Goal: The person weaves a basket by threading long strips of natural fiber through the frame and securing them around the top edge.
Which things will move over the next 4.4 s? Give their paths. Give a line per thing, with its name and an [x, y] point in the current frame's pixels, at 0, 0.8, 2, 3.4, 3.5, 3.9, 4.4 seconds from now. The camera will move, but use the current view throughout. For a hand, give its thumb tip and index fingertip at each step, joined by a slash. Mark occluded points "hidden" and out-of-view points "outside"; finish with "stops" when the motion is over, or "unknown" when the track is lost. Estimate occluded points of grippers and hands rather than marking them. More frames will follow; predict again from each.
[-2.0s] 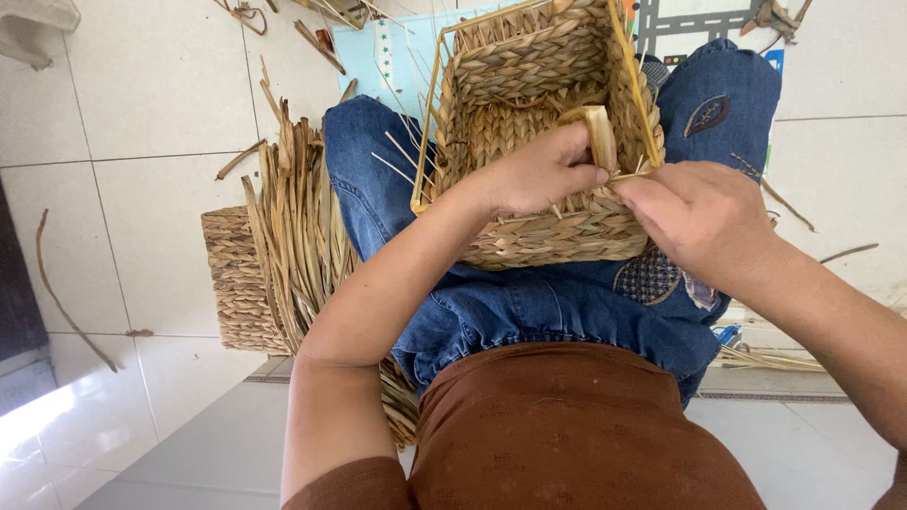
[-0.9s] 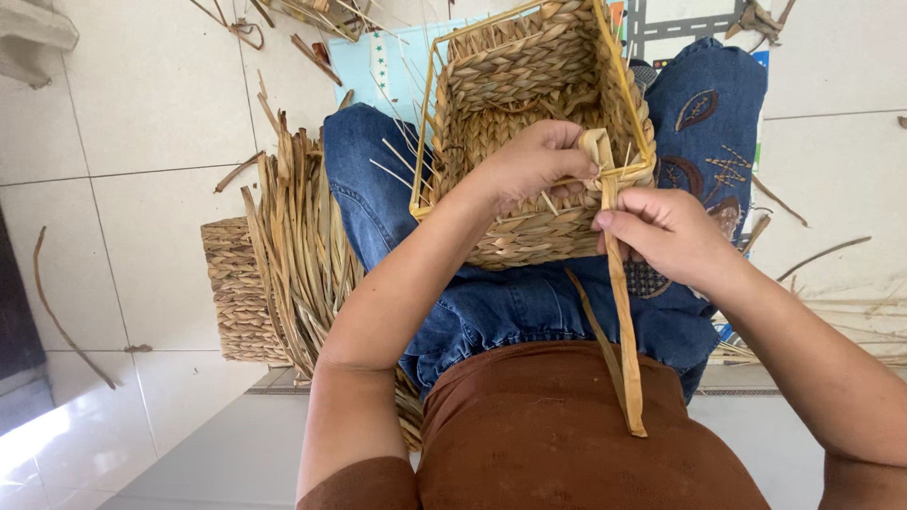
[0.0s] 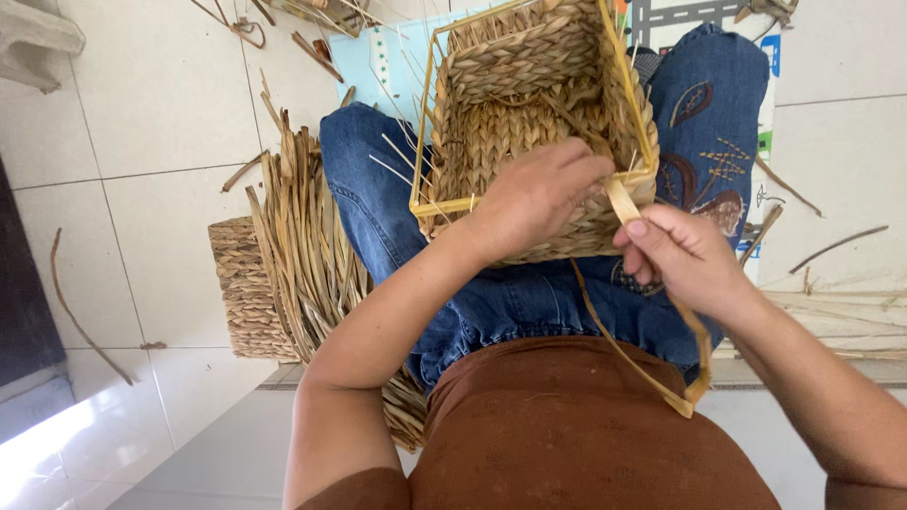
long flat tan fiber strip: [694, 326] [621, 297] [613, 295] stops
left hand: [589, 191]/[608, 166] [593, 170]/[603, 156] [593, 169]/[600, 162] [599, 175]/[600, 167] [597, 172]/[601, 165] stops
right hand: [633, 227]/[619, 245] [628, 174]/[624, 161] [637, 199]/[646, 201] [628, 190]/[644, 145] [629, 163]/[624, 151] [620, 132]/[627, 130] [625, 195]/[632, 197]

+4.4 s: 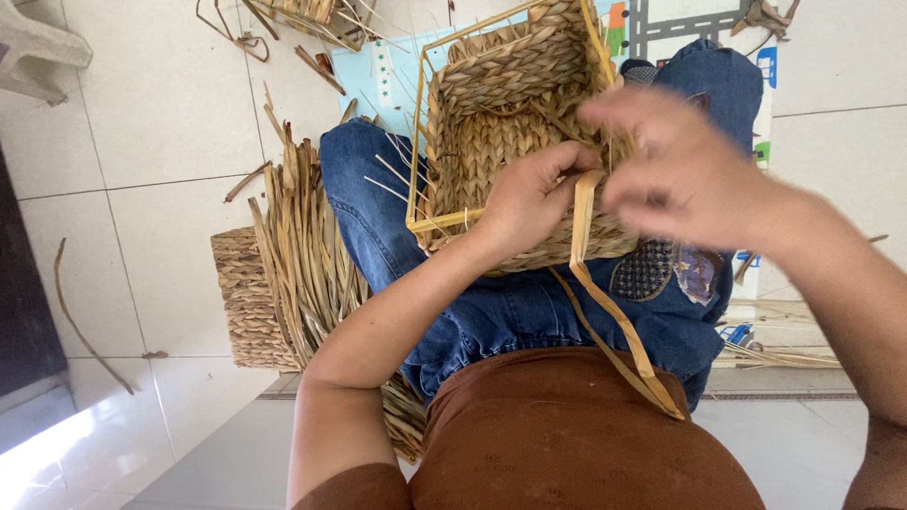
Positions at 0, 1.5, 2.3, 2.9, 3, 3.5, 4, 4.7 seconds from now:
long flat tan fiber strip: [607, 305] [555, 71] [577, 91] [586, 118] [585, 118] [585, 111] [580, 116] [647, 325]
left hand: [586, 179]/[592, 170] [594, 179]/[596, 154] [592, 176]/[587, 154] [601, 173]/[618, 156] [599, 172]/[618, 153] [602, 171]/[615, 155] [599, 170]/[608, 155] [602, 174]/[591, 177]
right hand: [618, 206]/[624, 208] [596, 133]/[585, 134] [634, 111]/[630, 93] [632, 189]/[611, 187] [630, 185]/[611, 187] [631, 188]/[618, 185] [627, 190]/[619, 186] [618, 248]/[616, 268]

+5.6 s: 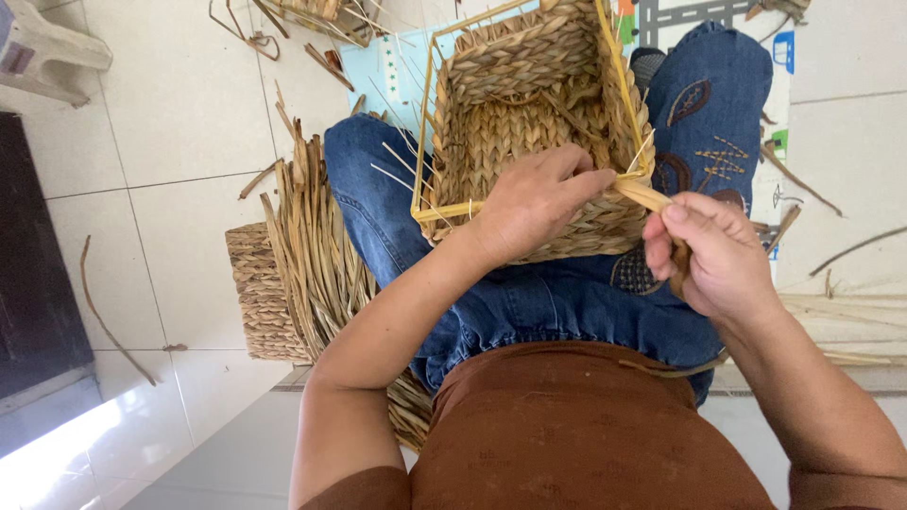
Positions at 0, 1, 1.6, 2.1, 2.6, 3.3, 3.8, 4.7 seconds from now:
long flat tan fiber strip: [677, 248] [688, 276] [608, 246] [646, 210] [738, 97] [698, 104] [651, 48] [625, 76]
left hand: [588, 198]/[610, 175] [608, 179]/[610, 165] [603, 167]/[610, 160] [607, 162]/[602, 150] [607, 167]/[605, 163] [604, 177]/[613, 161] [607, 157]/[596, 153] [609, 158]/[599, 158]
right hand: [670, 209]/[653, 233] [599, 136]/[611, 128] [623, 193]/[629, 184] [626, 169]/[601, 152] [619, 69]/[607, 60] [603, 130]/[589, 112] [640, 171]/[643, 165] [639, 185]/[631, 177]

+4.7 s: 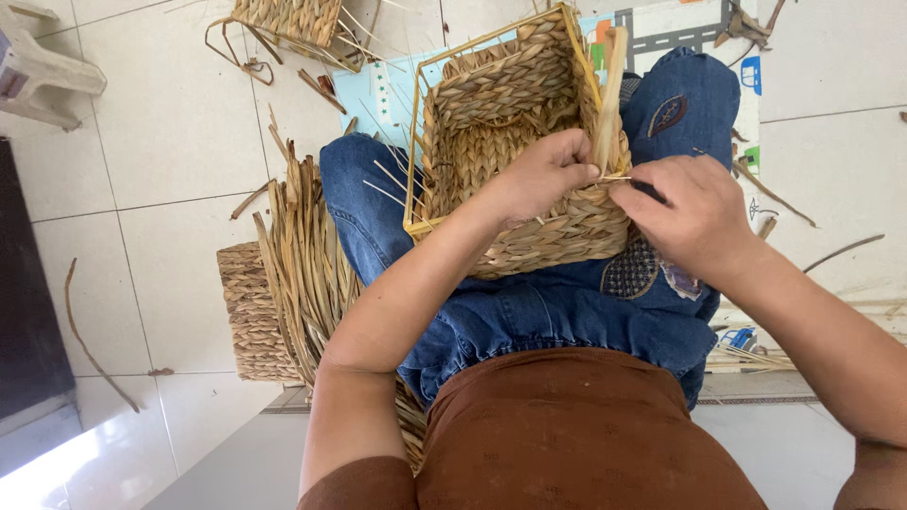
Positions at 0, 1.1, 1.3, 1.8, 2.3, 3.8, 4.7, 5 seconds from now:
long flat tan fiber strip: [611, 96] [615, 285] [653, 274] [666, 270] [663, 267] [697, 72] [600, 108] [609, 84]
left hand: [598, 172]/[589, 173] [599, 170]/[592, 168] [601, 176]/[593, 175] [605, 172]/[595, 173] [603, 166]/[595, 155] [612, 171]/[611, 162] [606, 172]/[606, 155] [611, 167]/[595, 165]
right hand: [627, 197]/[618, 190] [614, 227]/[609, 237] [638, 263]/[640, 283] [644, 225]/[630, 221] [634, 224]/[618, 230] [615, 51]/[600, 50] [610, 156]/[584, 125] [627, 159]/[636, 155]

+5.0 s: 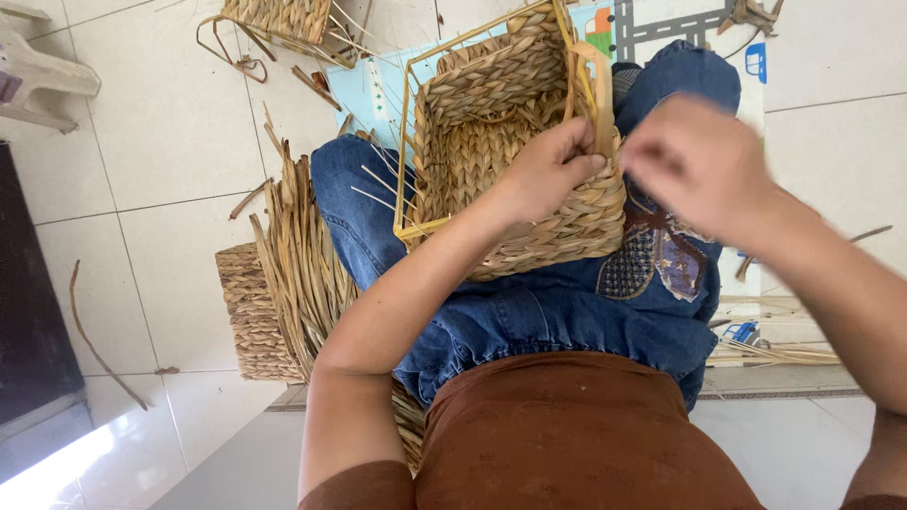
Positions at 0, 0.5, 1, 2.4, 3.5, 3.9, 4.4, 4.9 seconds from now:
long flat tan fiber strip: [601, 78] [607, 87] [624, 282] [650, 69] [635, 76] [630, 75] [628, 71] [640, 105]
left hand: [605, 162]/[588, 161] [601, 163]/[587, 163] [605, 154]/[590, 137] [610, 158]/[590, 166] [574, 196]/[567, 181] [575, 193]/[568, 181] [575, 190]/[567, 184] [477, 168]/[478, 148]
right hand: [619, 155]/[629, 150] [608, 192]/[604, 184] [679, 377]/[693, 368] outside [601, 176]/[610, 158] [585, 185]/[609, 163] [590, 181]/[613, 157] [643, 183]/[656, 163]

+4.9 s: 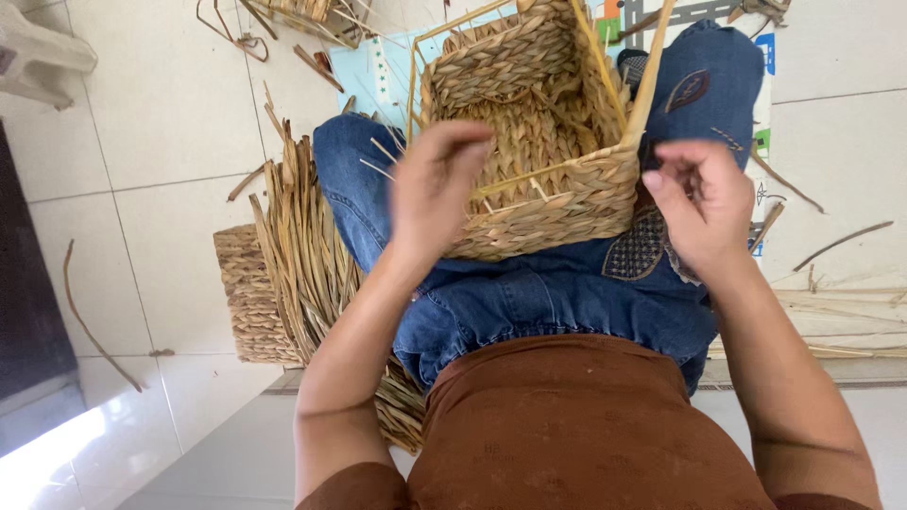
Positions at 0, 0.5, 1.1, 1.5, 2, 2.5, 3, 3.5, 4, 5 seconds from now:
woven basket with yellow frame: [524, 127] [532, 128] [537, 134] [563, 120] [558, 133] [559, 124] [489, 157] stops
thin tan fiber strip: hidden hidden hidden [372, 235] [280, 332] [66, 472] [299, 272] [294, 253] stops
thin yellowish fiber strip: hidden hidden hidden [444, 193] [395, 258] [315, 284] [375, 257] stops
wide fiber strip with dark tip: hidden hidden hidden hidden hidden hidden hidden hidden [164, 316] [487, 258]
left hand: [479, 155]/[481, 135] [452, 233]/[428, 206] [420, 196]/[423, 166] [415, 209]/[405, 207] [344, 283]/[337, 282] [188, 341]/[188, 346] [283, 250]/[285, 245] [371, 202]/[362, 203] [151, 315]/[147, 320] [307, 262]/[301, 257]
right hand: [649, 176]/[662, 156] [634, 197]/[653, 189] [660, 184]/[677, 180] [679, 188]/[700, 171] [667, 188]/[680, 170] [678, 182]/[672, 167] [523, 233]/[529, 214] [497, 267]/[494, 252] [498, 267]/[500, 260] [499, 258]/[497, 245]

